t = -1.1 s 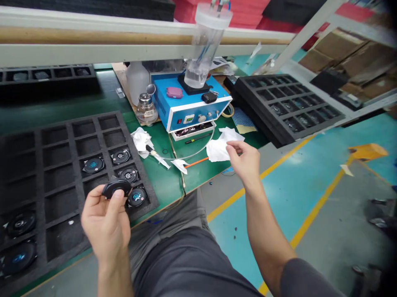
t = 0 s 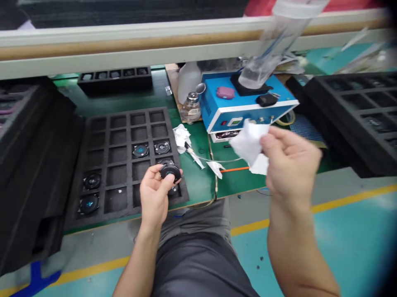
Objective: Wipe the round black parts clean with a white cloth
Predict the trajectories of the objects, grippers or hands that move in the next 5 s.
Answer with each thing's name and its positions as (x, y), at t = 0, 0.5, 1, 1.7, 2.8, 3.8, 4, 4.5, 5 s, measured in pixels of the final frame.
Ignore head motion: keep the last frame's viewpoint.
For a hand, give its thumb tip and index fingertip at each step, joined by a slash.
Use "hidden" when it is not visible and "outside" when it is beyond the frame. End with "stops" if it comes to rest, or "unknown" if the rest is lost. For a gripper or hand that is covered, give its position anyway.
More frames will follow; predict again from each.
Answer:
round black watch part: (170, 172) (169, 175) (167, 179) (180, 180) (171, 182) (166, 181) (166, 181) (167, 183) (174, 181)
large white cloth: (249, 142) (170, 161) (165, 165) (188, 167) (169, 171) (179, 171) (177, 170) (175, 170) (171, 173)
left hand: (176, 173)/(164, 168) (177, 177)/(167, 173) (174, 178)/(171, 174) (184, 184)/(181, 171) (176, 181)/(176, 170) (174, 182)/(169, 179) (175, 182)/(170, 179) (175, 179)/(174, 170) (179, 182)/(183, 175)
right hand: (265, 135)/(265, 128) (181, 173)/(173, 173) (178, 176)/(170, 176) (194, 166)/(194, 167) (179, 181)/(172, 184) (190, 177)/(189, 175) (188, 178)/(185, 177) (186, 180)/(180, 178) (182, 179)/(176, 182)

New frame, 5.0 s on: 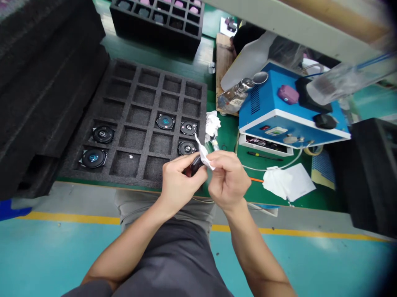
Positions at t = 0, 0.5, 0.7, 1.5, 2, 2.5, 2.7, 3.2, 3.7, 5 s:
round black watch part: (196, 164) (200, 163) (193, 153) (194, 163) (195, 172) (195, 157) (196, 154) (203, 148) (203, 151) (205, 152)
large white cloth: (204, 154) (221, 157) (223, 156) (213, 160) (207, 163) (263, 166) (290, 174) (279, 172) (283, 175) (283, 175)
thin orange stick: (256, 180) (256, 180) (256, 180) (256, 180) (256, 180) (256, 180) (256, 180) (256, 180) (255, 174) (391, 166)
left hand: (203, 167)/(210, 162) (205, 167)/(209, 160) (203, 158)/(202, 147) (200, 166)/(209, 149) (206, 172)/(211, 175) (207, 164)/(208, 148) (205, 162)/(204, 146) (212, 155)/(200, 146) (213, 156)/(200, 148) (213, 156)/(204, 148)
right hand: (214, 165)/(208, 167) (233, 160)/(231, 161) (248, 151)/(241, 151) (223, 167)/(220, 166) (220, 165)/(219, 166) (296, 163)/(290, 156) (318, 170)/(315, 167) (281, 173)/(280, 169) (254, 173)/(249, 177) outside/(386, 157)

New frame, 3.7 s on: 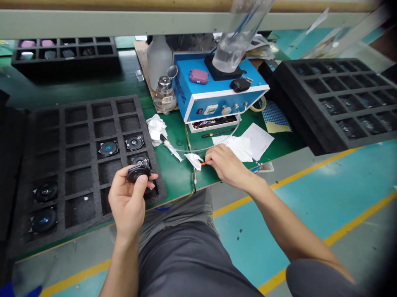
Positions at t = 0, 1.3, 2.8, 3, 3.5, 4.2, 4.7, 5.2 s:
round black watch part: (139, 173) (141, 173) (151, 180) (150, 183) (149, 184) (149, 185) (144, 182) (148, 183)
thin orange stick: (206, 163) (281, 118) hidden hidden hidden hidden hidden hidden
small white cloth: (194, 161) (194, 161) (172, 166) (159, 179) (155, 177) (156, 173) (155, 178) (157, 175)
left hand: (148, 174)/(138, 170) (149, 173)/(141, 168) (157, 186)/(154, 177) (159, 186)/(155, 180) (157, 184)/(156, 173) (155, 185)/(153, 174) (151, 184)/(144, 176) (155, 184)/(148, 175)
right hand: (210, 161)/(208, 166) (290, 111)/(281, 108) (187, 176)/(177, 166) (179, 183)/(160, 183) (174, 189)/(158, 184) (164, 189)/(156, 188) (169, 180)/(162, 180) (167, 180)/(161, 179)

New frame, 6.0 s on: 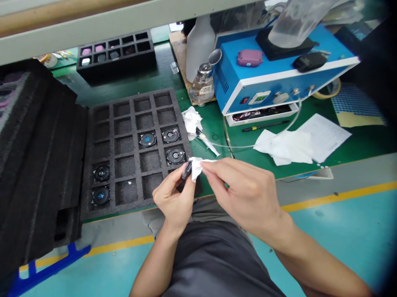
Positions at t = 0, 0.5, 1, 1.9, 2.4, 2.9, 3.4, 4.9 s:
round black watch part: (185, 174) (190, 175) (188, 168) (185, 172) (187, 169) (189, 168) (175, 164) (168, 156)
thin orange stick: hidden (234, 173) (247, 173) hidden hidden hidden (230, 169) (260, 175)
small white cloth: (197, 167) (203, 168) (215, 163) (197, 169) (199, 166) (203, 163) (209, 160) (209, 155)
left hand: (193, 174)/(187, 163) (197, 173)/(197, 163) (194, 171)/(185, 165) (195, 177)/(188, 166) (194, 175)/(184, 171) (195, 174)/(184, 172) (181, 166)/(168, 155) (186, 170)/(161, 150)
right hand: (211, 170)/(201, 168) (214, 171)/(207, 171) (229, 169)/(223, 166) (211, 175)/(193, 174) (218, 174)/(201, 171) (218, 169)/(204, 164) (227, 170)/(216, 158) (208, 158)/(209, 164)

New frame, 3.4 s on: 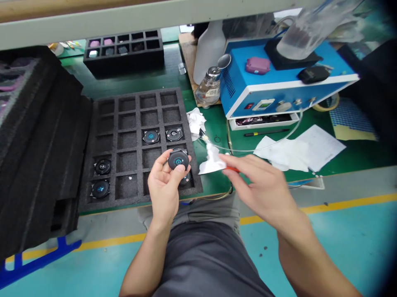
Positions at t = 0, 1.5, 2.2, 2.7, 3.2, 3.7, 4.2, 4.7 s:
round black watch part: (178, 161) (172, 153) (168, 162) (165, 169) (154, 185) (129, 180) (159, 178) (164, 168)
thin orange stick: (233, 169) (260, 176) stops
small white cloth: (212, 160) (211, 155) (186, 172) (173, 180) (173, 195) (177, 188) (179, 186) (179, 180)
left hand: (185, 163)/(171, 152) (190, 168)/(165, 146) (186, 170)/(167, 150) (176, 178)/(174, 159) (166, 200)/(163, 170) (147, 189)/(128, 167) (180, 193)/(160, 159) (190, 179)/(162, 153)
right hand: (229, 171)/(219, 159) (210, 158)/(211, 164) (199, 163)/(200, 158) (181, 193)/(184, 175) (175, 196)/(173, 195) (176, 190)/(178, 193) (184, 186)/(179, 151) (178, 188)/(179, 187)

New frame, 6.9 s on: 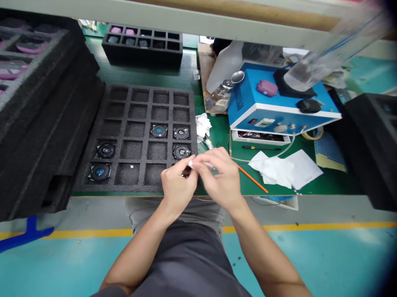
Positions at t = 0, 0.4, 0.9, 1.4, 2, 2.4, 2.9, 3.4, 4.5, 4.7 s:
small white cloth: (193, 164) (194, 161) (196, 161) (212, 154) (212, 153) (207, 156) (217, 162) (211, 161) (195, 167) hidden
left hand: (196, 165)/(198, 156) (196, 166)/(199, 156) (196, 165)/(199, 155) (197, 165)/(192, 162) (195, 165)/(191, 165) (195, 165)/(189, 164) (199, 166)/(196, 163) (200, 166)/(193, 164) (199, 170)/(197, 166) (198, 171)/(198, 167)
right hand: (198, 161)/(193, 165) (199, 160)/(194, 164) (201, 156)/(199, 160) (207, 151)/(205, 155) (209, 149)/(207, 154) (205, 154)/(201, 159) (212, 158)/(210, 160) (214, 157)/(211, 161) (200, 164)/(194, 169) (205, 161)/(197, 165)

